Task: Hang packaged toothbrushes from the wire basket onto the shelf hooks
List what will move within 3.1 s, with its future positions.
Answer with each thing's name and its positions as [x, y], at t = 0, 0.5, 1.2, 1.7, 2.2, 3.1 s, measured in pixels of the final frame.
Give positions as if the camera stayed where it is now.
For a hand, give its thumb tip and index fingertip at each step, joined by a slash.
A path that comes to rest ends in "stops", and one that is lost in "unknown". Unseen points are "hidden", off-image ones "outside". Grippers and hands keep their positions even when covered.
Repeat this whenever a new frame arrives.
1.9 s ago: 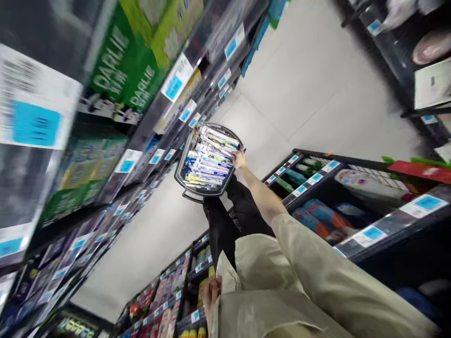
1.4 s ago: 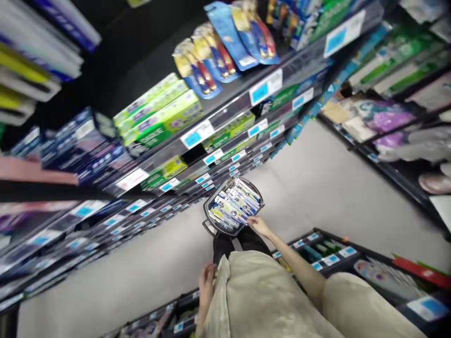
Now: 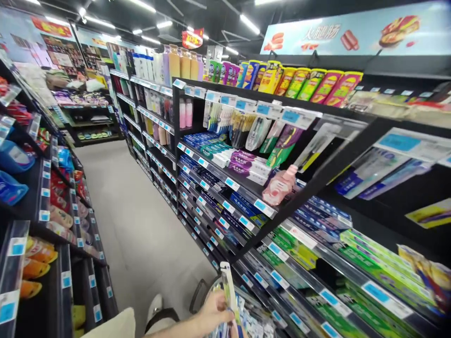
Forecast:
green and blue toothbrush pack: [231, 297] [167, 245] [194, 149] [200, 117] [201, 115] [205, 113]
left hand: [236, 319]/[238, 307] [167, 246]/[175, 250] [157, 215]/[161, 221] [170, 197]/[172, 203] [168, 189]/[171, 194] [158, 179]/[158, 186]

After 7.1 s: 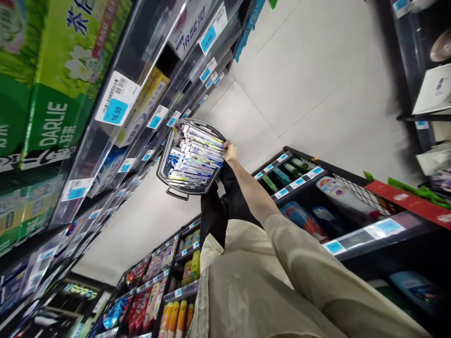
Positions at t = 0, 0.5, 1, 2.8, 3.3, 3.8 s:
green and blue toothbrush pack: [214, 140] [219, 160] [175, 229] outside outside outside
right hand: [224, 151]/[222, 147] [230, 171]/[231, 172] [184, 236]/[187, 230] outside/[162, 315] outside/[152, 321] unknown

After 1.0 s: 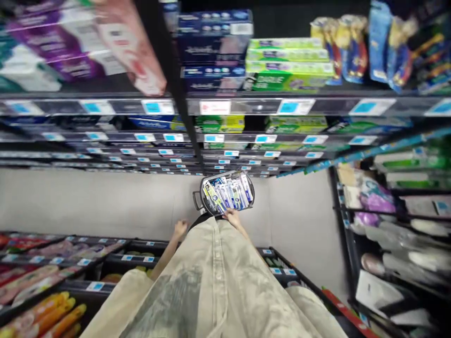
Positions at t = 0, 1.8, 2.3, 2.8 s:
green and blue toothbrush pack: [221, 202] [188, 217] [172, 213] [108, 212]
left hand: [189, 214]/[190, 216] [187, 220]/[185, 212] [177, 218]/[176, 212] [102, 220]/[117, 209]
right hand: [222, 209]/[224, 209] [201, 231]/[201, 226] [176, 231]/[182, 227] unknown

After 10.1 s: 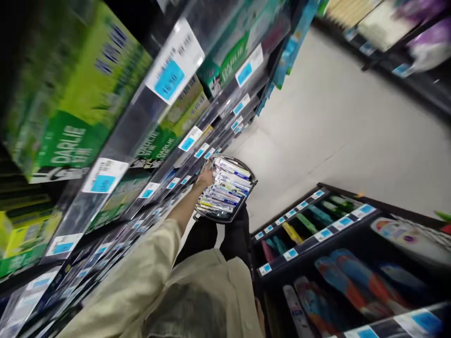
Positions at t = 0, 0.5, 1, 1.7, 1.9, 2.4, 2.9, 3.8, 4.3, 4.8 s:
green and blue toothbrush pack: hidden hidden [190, 209] [160, 285] [159, 300] [144, 304] outside outside outside outside
left hand: [212, 178]/[213, 171] [209, 185]/[209, 181] [195, 227]/[199, 214] [145, 313]/[154, 308] [137, 335]/[151, 327] [137, 335]/[147, 318] outside outside outside outside

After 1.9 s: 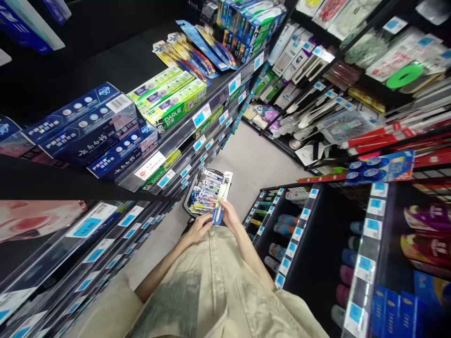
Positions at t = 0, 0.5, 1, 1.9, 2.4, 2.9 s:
green and blue toothbrush pack: [222, 197] [218, 195] [220, 202] [233, 244] [202, 260] outside
left hand: [213, 222]/[217, 222] [214, 220]/[214, 217] [205, 227]/[208, 227] [242, 272]/[232, 261] [214, 289]/[209, 277] outside
right hand: [219, 200]/[214, 196] [215, 203]/[210, 199] [215, 214]/[208, 206] [240, 266]/[230, 253] [214, 291]/[212, 273] outside

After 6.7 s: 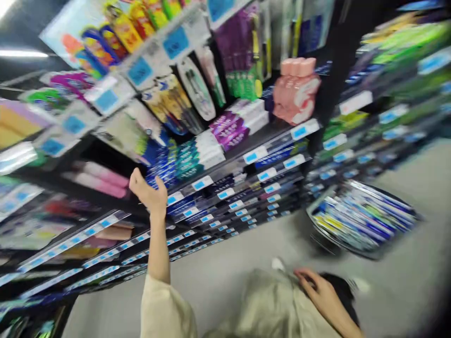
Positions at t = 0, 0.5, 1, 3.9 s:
left hand: [159, 179]/[139, 169] [257, 274]/[259, 269] unknown
right hand: [297, 275]/[292, 274] [306, 273]/[300, 271] [348, 285]/[339, 279] unknown

